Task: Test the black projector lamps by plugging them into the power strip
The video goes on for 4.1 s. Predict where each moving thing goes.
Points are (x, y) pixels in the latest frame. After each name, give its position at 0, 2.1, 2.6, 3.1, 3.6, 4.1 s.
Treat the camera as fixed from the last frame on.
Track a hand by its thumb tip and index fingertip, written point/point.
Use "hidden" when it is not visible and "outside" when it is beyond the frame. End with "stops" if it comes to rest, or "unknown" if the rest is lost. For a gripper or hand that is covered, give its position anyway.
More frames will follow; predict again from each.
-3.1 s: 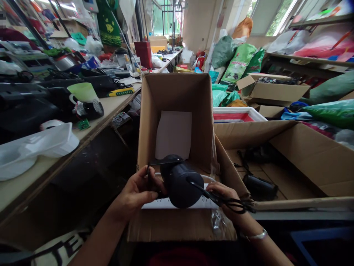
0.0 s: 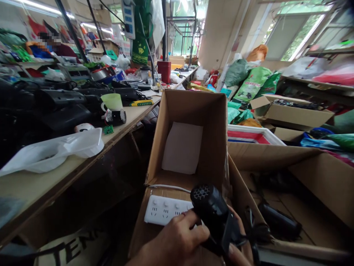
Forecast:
black projector lamp: (279, 221) (278, 222) (288, 220) (315, 215) (236, 206) (192, 172)
right hand: (231, 238)/(227, 205) (253, 191)/(257, 195) unknown

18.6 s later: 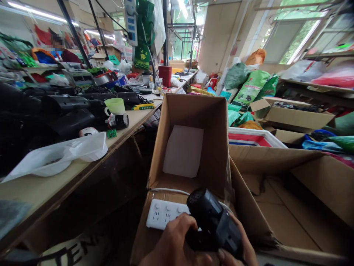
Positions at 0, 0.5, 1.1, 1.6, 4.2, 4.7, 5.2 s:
black projector lamp: (215, 220) (224, 240) (224, 238) (227, 238) outside outside outside
left hand: (208, 258)/(197, 233) outside/(200, 197) (200, 256)/(208, 199) (215, 262)/(219, 208) outside outside unknown
right hand: (223, 245)/(225, 212) outside/(237, 220) outside/(233, 221) unknown

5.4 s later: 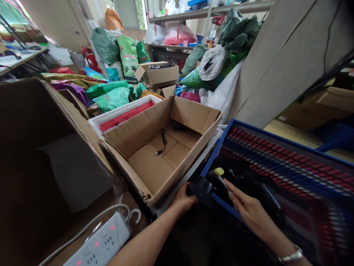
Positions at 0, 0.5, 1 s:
black projector lamp: (200, 191) (203, 195) (197, 197)
small yellow-tipped mallet: (221, 178) (228, 179) (236, 187)
left hand: (203, 198)/(196, 185) (203, 203)/(196, 186) (186, 192)/(201, 204)
right hand: (231, 193)/(225, 179) (233, 196)/(229, 183) (240, 205)/(237, 191)

